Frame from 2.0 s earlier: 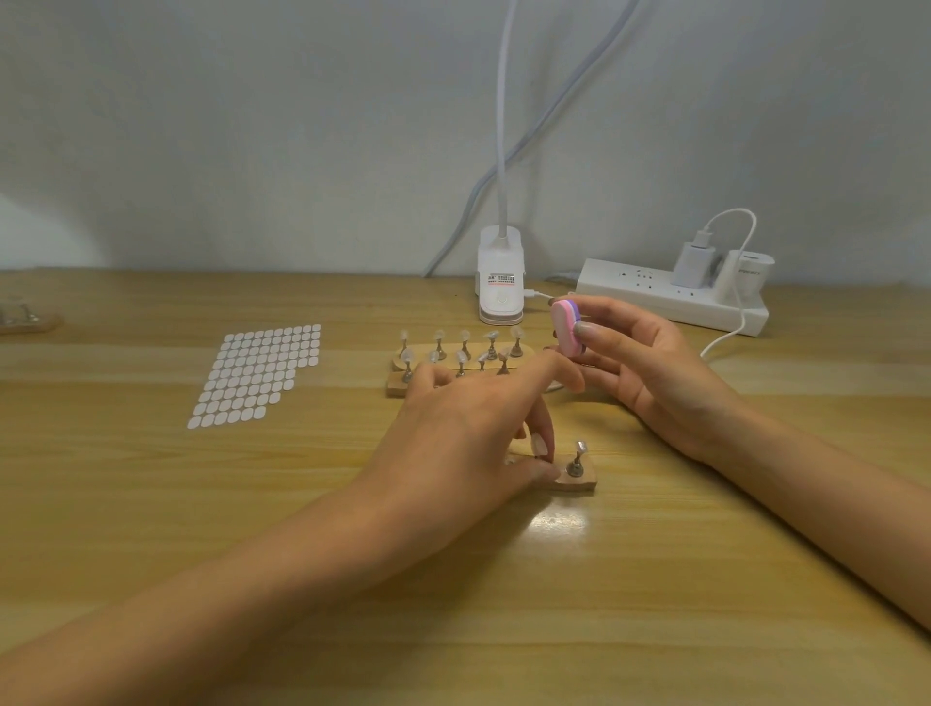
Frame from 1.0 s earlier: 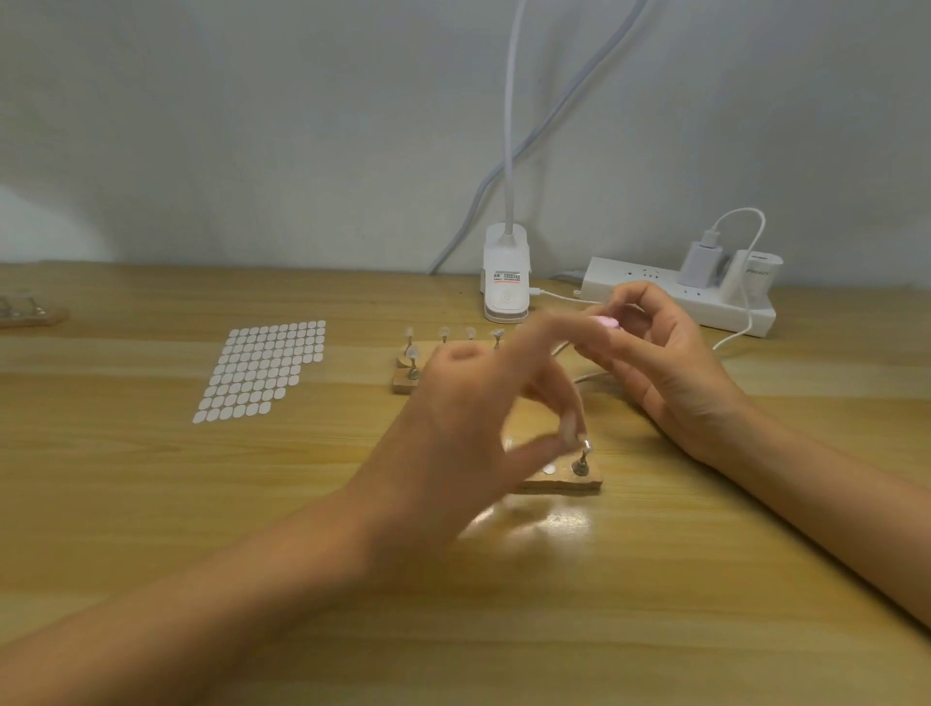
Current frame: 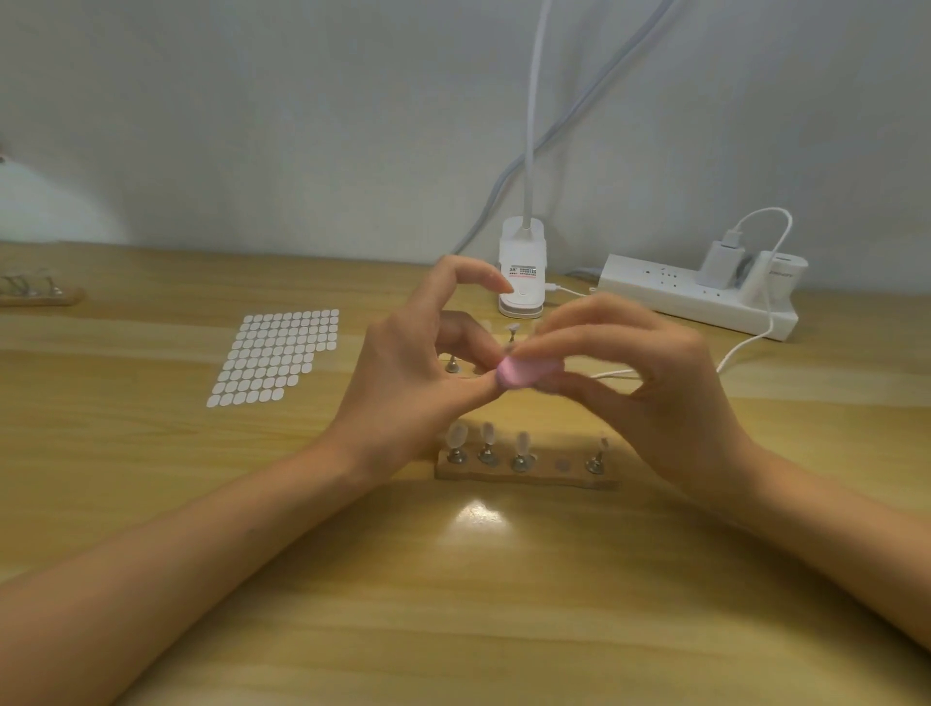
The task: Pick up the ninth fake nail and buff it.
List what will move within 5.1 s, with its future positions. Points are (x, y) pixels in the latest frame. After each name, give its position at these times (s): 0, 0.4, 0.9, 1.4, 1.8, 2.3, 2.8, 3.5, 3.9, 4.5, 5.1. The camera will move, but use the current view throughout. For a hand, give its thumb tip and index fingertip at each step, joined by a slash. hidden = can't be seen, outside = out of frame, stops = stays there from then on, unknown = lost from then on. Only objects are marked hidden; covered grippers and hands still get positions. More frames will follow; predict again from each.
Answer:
pink and purple nail buffer: (528, 371) (550, 338) (536, 358) (529, 362) (572, 318) (538, 362) (543, 358) (594, 314) (559, 338) (588, 316) (584, 320)
fake nail on metal peg: (539, 376) (523, 358) (520, 358) (516, 358) (514, 358) hidden hidden (547, 382) (577, 462) (574, 458) (572, 454)
fake nail on metal peg: (598, 457) (598, 457) (598, 457) (598, 457) (598, 457) (598, 457) (598, 457) (598, 457) (598, 457) (604, 454) (518, 348)
left hand: (543, 368)/(507, 289) (530, 370)/(509, 279) (536, 365)/(505, 258) (532, 369)/(510, 268) (526, 365)/(504, 269) (523, 366)/(508, 284) (520, 370)/(507, 307) (552, 395)/(534, 273) (577, 462)/(625, 357) (617, 454)/(635, 370) (530, 349)/(516, 259)
right hand: (532, 375)/(519, 342) (547, 349)/(536, 313) (540, 357)/(524, 325) (535, 362)/(521, 333) (569, 323)/(559, 301) (548, 359)/(531, 328) (550, 359)/(539, 329) (590, 324)/(584, 309) (577, 349)/(565, 337) (591, 320)/(584, 309) (588, 326)/(580, 308)

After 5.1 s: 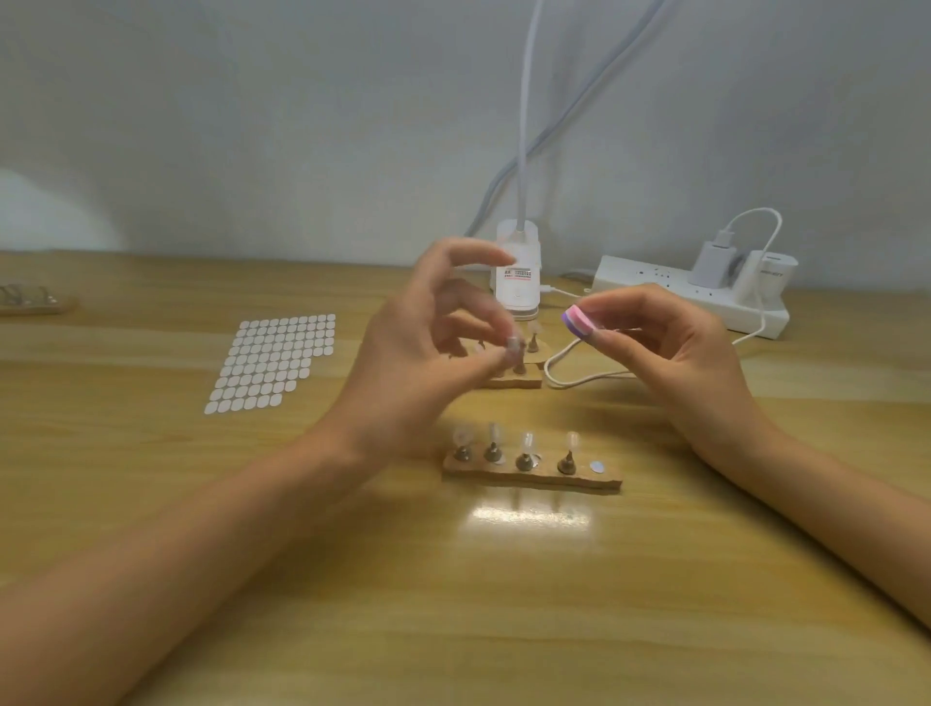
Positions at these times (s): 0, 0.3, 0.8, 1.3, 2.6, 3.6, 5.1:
pink and purple nail buffer: (579, 322) (540, 355) (535, 360) (538, 356) (535, 354) (532, 359) (518, 387)
left hand: (527, 351)/(511, 263) (522, 381)/(498, 299) (526, 388)/(500, 305) (523, 388)/(503, 303) (531, 389)/(510, 315) (530, 389)/(514, 319) (535, 387)/(510, 324)
right hand: (583, 328)/(575, 310) (547, 360)/(532, 334) (536, 372)/(524, 346) (541, 361)/(528, 337) (537, 365)/(522, 337) (537, 364)/(519, 335) (525, 386)/(512, 358)

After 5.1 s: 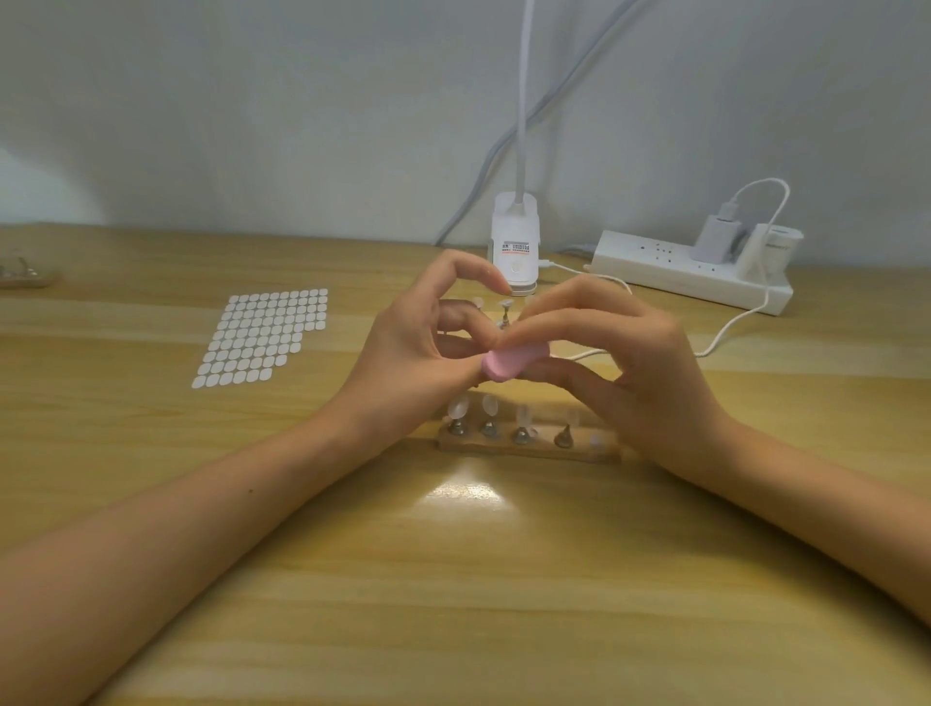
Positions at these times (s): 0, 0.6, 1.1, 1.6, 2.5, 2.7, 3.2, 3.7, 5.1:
pink and purple nail buffer: (515, 360) (536, 322) (545, 320) (545, 322) (521, 345) (510, 362) (513, 356) (508, 360) (539, 317)
fake nail on metal peg: hidden (518, 347) (520, 345) (512, 329) hidden hidden hidden hidden (516, 341)
left hand: (532, 359)/(507, 295) (525, 362)/(501, 297) (527, 359)/(512, 280) (521, 340)/(499, 256) (534, 346)/(497, 287) (527, 353)/(490, 287) (525, 348)/(485, 292) (520, 347)/(484, 295) (512, 341)/(468, 298)
right hand: (522, 358)/(509, 329) (537, 336)/(528, 311) (546, 327)/(536, 307) (552, 326)/(539, 301) (528, 350)/(515, 323) (518, 358)/(506, 338) (522, 350)/(512, 324) (517, 354)/(507, 330) (537, 330)/(528, 296)

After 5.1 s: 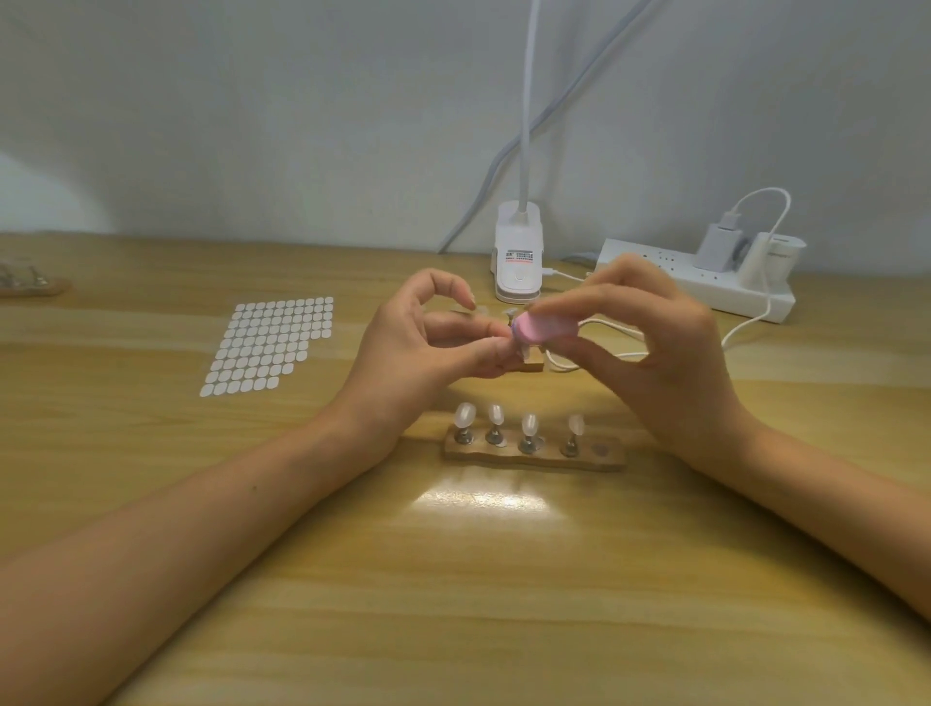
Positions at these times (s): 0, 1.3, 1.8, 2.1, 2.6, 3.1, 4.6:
left hand: (517, 350)/(473, 308) (532, 364)/(510, 301) (533, 353)/(498, 296) (530, 356)/(497, 301) (524, 356)/(490, 307) (528, 356)/(492, 309) (519, 356)/(490, 310)

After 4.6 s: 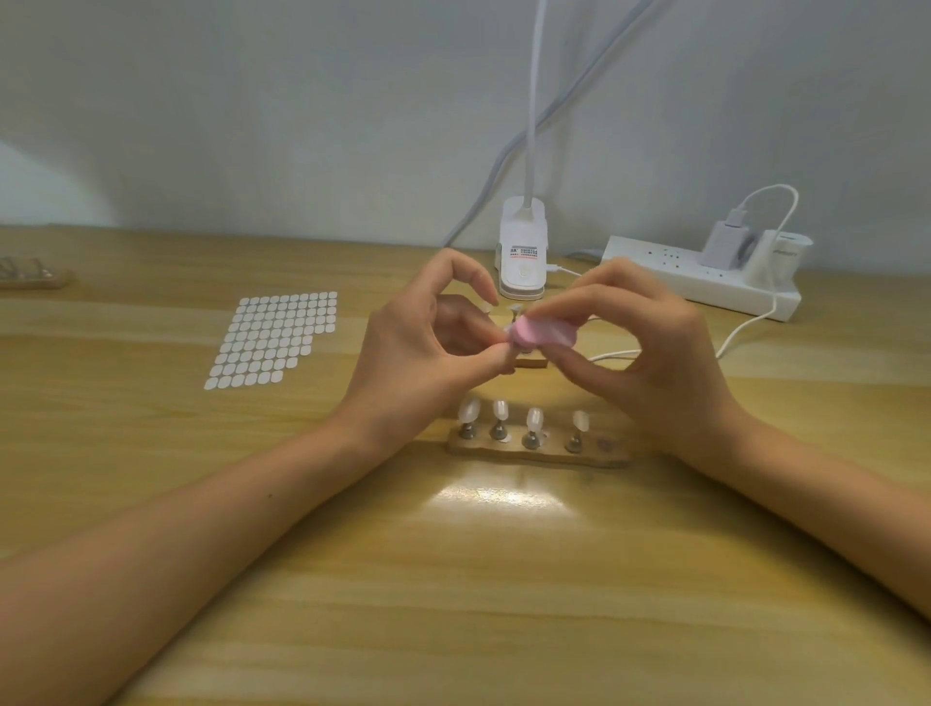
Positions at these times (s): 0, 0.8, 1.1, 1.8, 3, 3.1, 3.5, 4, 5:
pink and purple nail buffer: (543, 332) (553, 320) (557, 318) (530, 351) (603, 339) (616, 348) stops
fake nail on metal peg: (577, 432) (577, 432) (577, 432) (577, 432) (577, 432) (577, 432) (577, 432) (577, 432) (725, 458)
fake nail on metal peg: hidden (526, 347) (531, 355) hidden (519, 342) (511, 345) (513, 343) (609, 396) (766, 458)
wooden nail holder strip: (538, 445) (538, 445) (538, 445) (538, 445) (538, 445) (538, 445) (538, 445) (538, 445) (686, 470)
left hand: (525, 352)/(496, 305) (529, 358)/(501, 313) (531, 362)/(506, 313) (535, 354)/(500, 312) (528, 350)/(506, 292) (520, 355)/(506, 292) (522, 365)/(500, 251) (474, 278)/(472, 248) (477, 294)/(501, 282)
right hand: (543, 340)/(534, 313) (550, 330)/(543, 306) (556, 327)/(546, 305) (535, 351)/(526, 324) (585, 333)/(582, 316) (593, 353)/(592, 328) (514, 367)/(497, 343) (605, 408)/(596, 404) (737, 482)/(726, 449)

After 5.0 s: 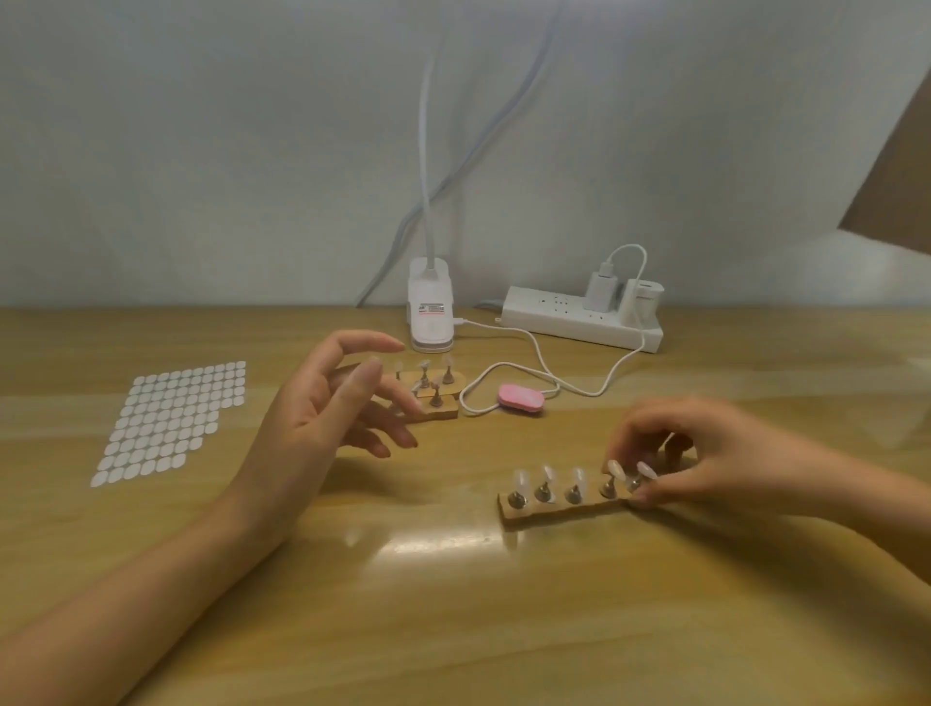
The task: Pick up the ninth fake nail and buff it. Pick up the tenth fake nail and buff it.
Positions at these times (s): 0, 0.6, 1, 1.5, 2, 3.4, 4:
pink and purple nail buffer: (521, 397) (521, 397) (521, 397) (521, 397) (521, 397) (481, 389) (495, 392)
wooden nail holder strip: (577, 499) (757, 394) (717, 364) (845, 348) outside hidden hidden
wooden nail holder strip: (415, 410) (415, 410) (415, 410) (415, 410) (394, 413) (463, 494) (465, 497)
left hand: (378, 365)/(403, 348) (418, 376)/(429, 353) (421, 377)/(431, 355) unknown
right hand: (623, 501)/(610, 474) (729, 415)/(762, 410) (683, 409)/(663, 373) (783, 355)/(788, 367) (669, 353)/(668, 366) (492, 384)/(470, 361) (477, 384)/(496, 376)

